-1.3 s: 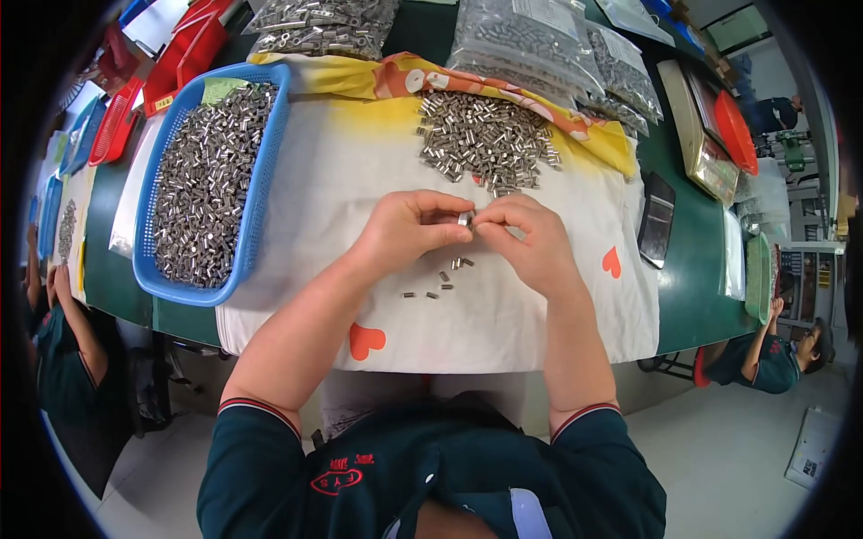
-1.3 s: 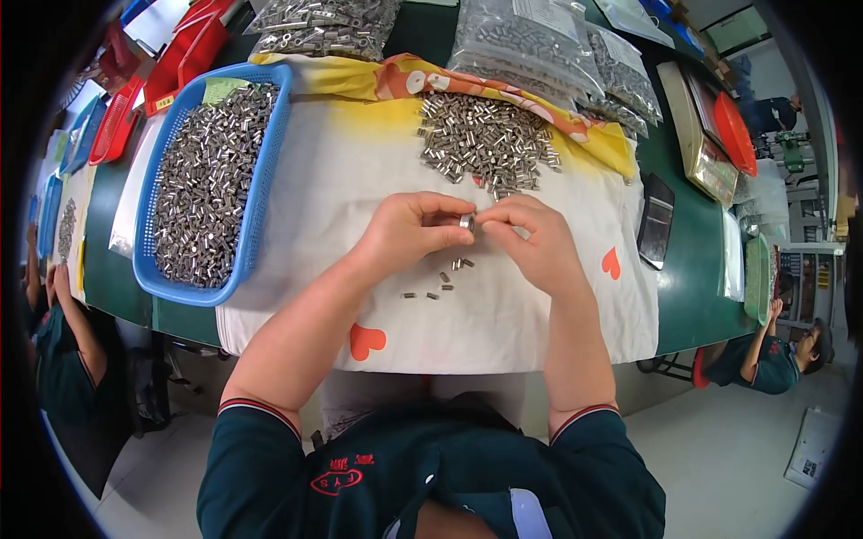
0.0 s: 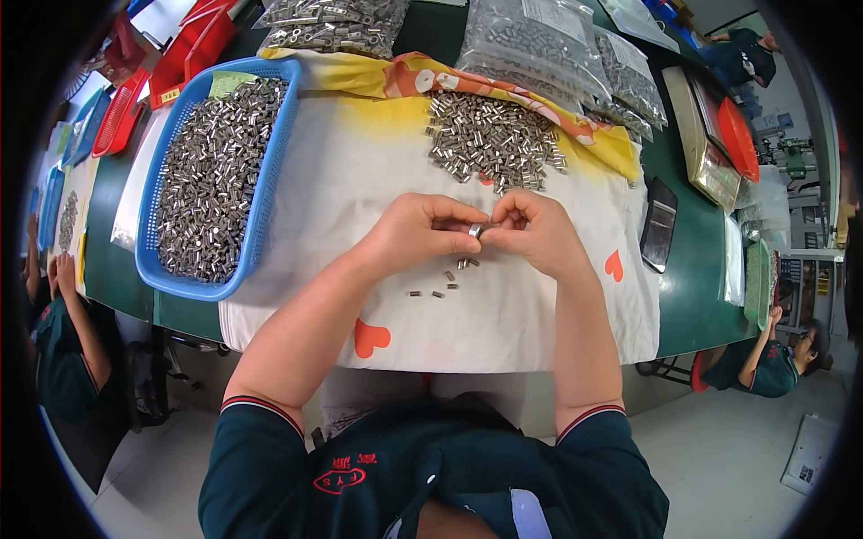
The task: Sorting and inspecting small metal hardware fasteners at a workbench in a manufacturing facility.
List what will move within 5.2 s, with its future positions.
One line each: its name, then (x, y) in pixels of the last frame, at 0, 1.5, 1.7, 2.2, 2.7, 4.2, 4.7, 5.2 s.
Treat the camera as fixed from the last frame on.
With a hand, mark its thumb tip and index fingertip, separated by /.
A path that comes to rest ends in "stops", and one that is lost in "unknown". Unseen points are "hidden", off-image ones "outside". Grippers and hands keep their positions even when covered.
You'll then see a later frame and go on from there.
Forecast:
round steel ring gauge: (476, 232) (472, 211) (471, 214) (470, 207) (471, 212) (472, 204) (487, 213) (461, 223)
left hand: (475, 242)/(482, 222) (469, 223)/(471, 198) (473, 229)/(475, 206) (469, 221)/(473, 199) (469, 224)/(473, 201) (469, 216)/(475, 192) (486, 230)/(482, 203) (459, 236)/(461, 213)
right hand: (487, 230)/(494, 226) (485, 223)/(486, 217) (516, 211)/(517, 206) (508, 210)/(506, 203) (488, 221)/(488, 214) (489, 216)/(488, 207) (502, 222)/(502, 216) (498, 216)/(501, 207)

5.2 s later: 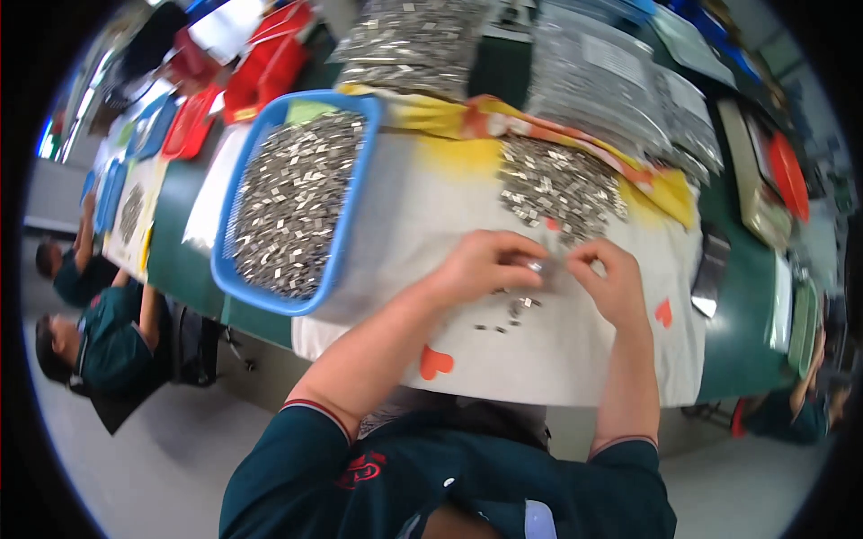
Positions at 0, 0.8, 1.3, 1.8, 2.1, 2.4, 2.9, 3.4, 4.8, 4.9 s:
round steel ring gauge: (537, 268) (470, 203) (481, 206) (539, 244) (543, 258) (548, 256) (551, 260) (551, 276) stops
left hand: (534, 281)/(538, 259) (457, 198)/(463, 183) (465, 197)/(474, 184) (532, 235)/(545, 220) (540, 266)/(553, 244) (543, 266)/(553, 244) (547, 274)/(555, 251) (546, 289)/(555, 264) stops
right hand: (571, 266)/(575, 258) (463, 302)/(460, 288) (488, 294)/(487, 295) (583, 240)/(585, 238) (575, 248)/(575, 244) (572, 256)/(570, 246) (564, 272)/(563, 264) (591, 256)/(593, 247) (584, 254)/(585, 246) (586, 243)/(587, 236)

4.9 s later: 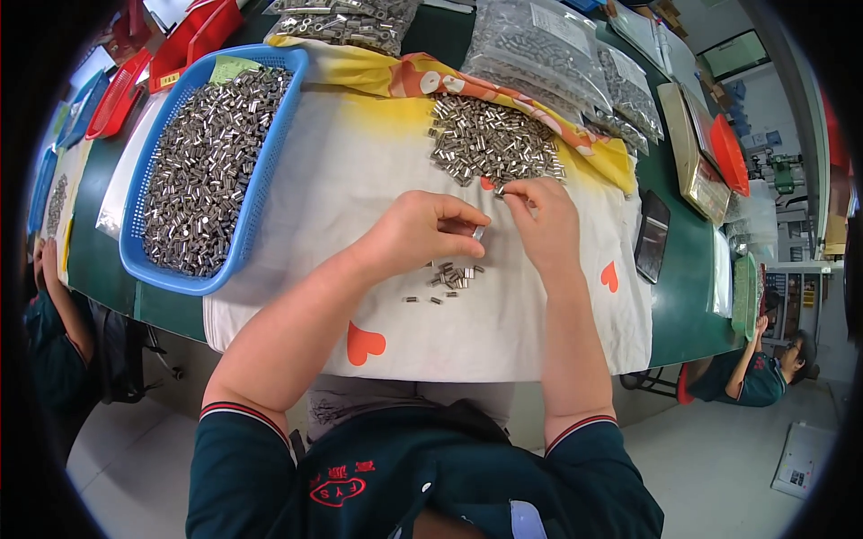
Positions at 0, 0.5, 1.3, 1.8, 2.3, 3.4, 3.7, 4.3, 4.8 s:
round steel ring gauge: (479, 233) (475, 215) (473, 217) (474, 224) (473, 216) (475, 229) (475, 224) (473, 212) (469, 226)
small cylindrical metal fastener: hidden hidden hidden hidden hidden (504, 193) (493, 190) (481, 218) hidden
left hand: (476, 249)/(480, 224) (472, 230)/(476, 208) (470, 232)/(471, 210) (473, 242)/(476, 219) (471, 227)/(474, 205) (472, 244)/(476, 220) (474, 242)/(477, 220) (471, 226)/(474, 202) (469, 240)/(472, 218)
right hand: (512, 197)/(512, 190) (499, 219)/(495, 211) (487, 229)/(488, 219) (511, 210)/(514, 204) (489, 227)/(488, 217) (502, 207)/(507, 199) (499, 196)/(501, 188) (486, 226)/(489, 219) (515, 214)/(523, 205)

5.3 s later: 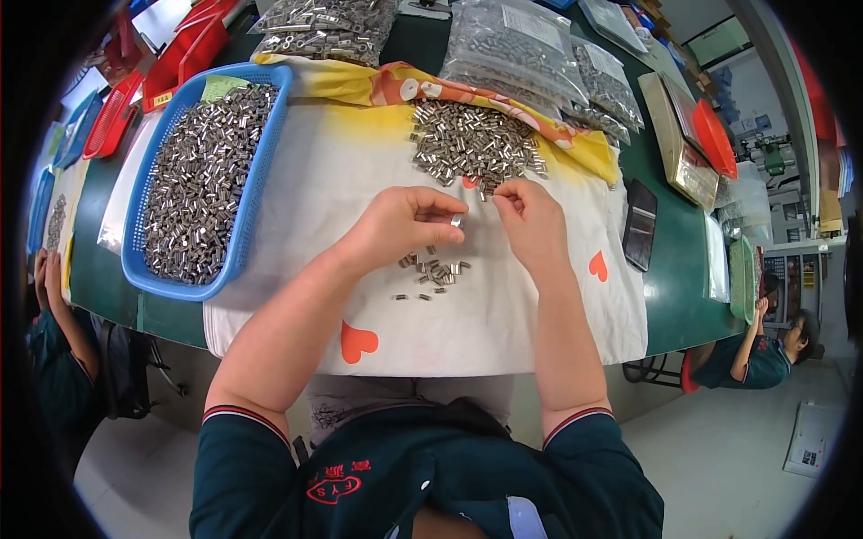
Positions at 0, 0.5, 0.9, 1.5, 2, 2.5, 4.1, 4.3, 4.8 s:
small cylindrical metal fastener: (492, 195) (464, 219) (466, 219) hidden hidden hidden hidden hidden hidden
right hand: (499, 200)/(500, 198) (472, 225)/(471, 217) (477, 219)/(478, 211) (477, 222)/(471, 213) (468, 230)/(475, 220) (488, 201)/(488, 196) (475, 229)/(479, 218) (482, 199)/(487, 196) (483, 211)/(482, 205)

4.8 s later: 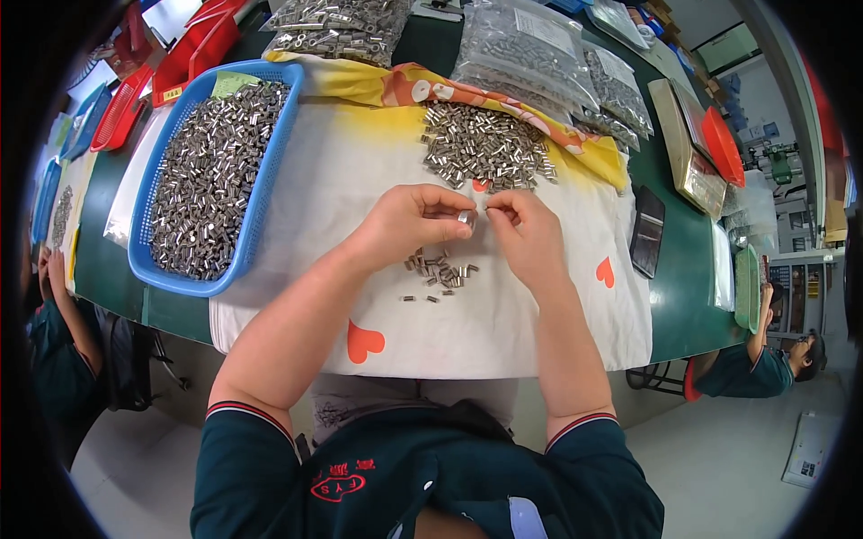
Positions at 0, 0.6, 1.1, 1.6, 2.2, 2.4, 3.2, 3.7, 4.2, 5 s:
round steel ring gauge: (467, 217) (468, 218) (470, 234) (466, 217) (469, 233) (468, 231) (472, 253) (467, 216) (467, 220) (467, 213)
left hand: (467, 230)/(471, 212) (466, 232)/(469, 211) (469, 248)/(471, 227) (468, 229)/(470, 210) (469, 249)/(474, 227) (466, 244)/(469, 222) (465, 266)/(474, 243) (466, 228)/(472, 205) (464, 232)/(468, 211) (465, 225)/(469, 204)
right hand: (492, 214)/(492, 209) (479, 232)/(482, 223) (513, 204)/(516, 196) (490, 224)/(488, 217) (483, 246)/(486, 231) (481, 243)/(486, 231) (502, 201)/(504, 197) (485, 228)/(484, 219) stops

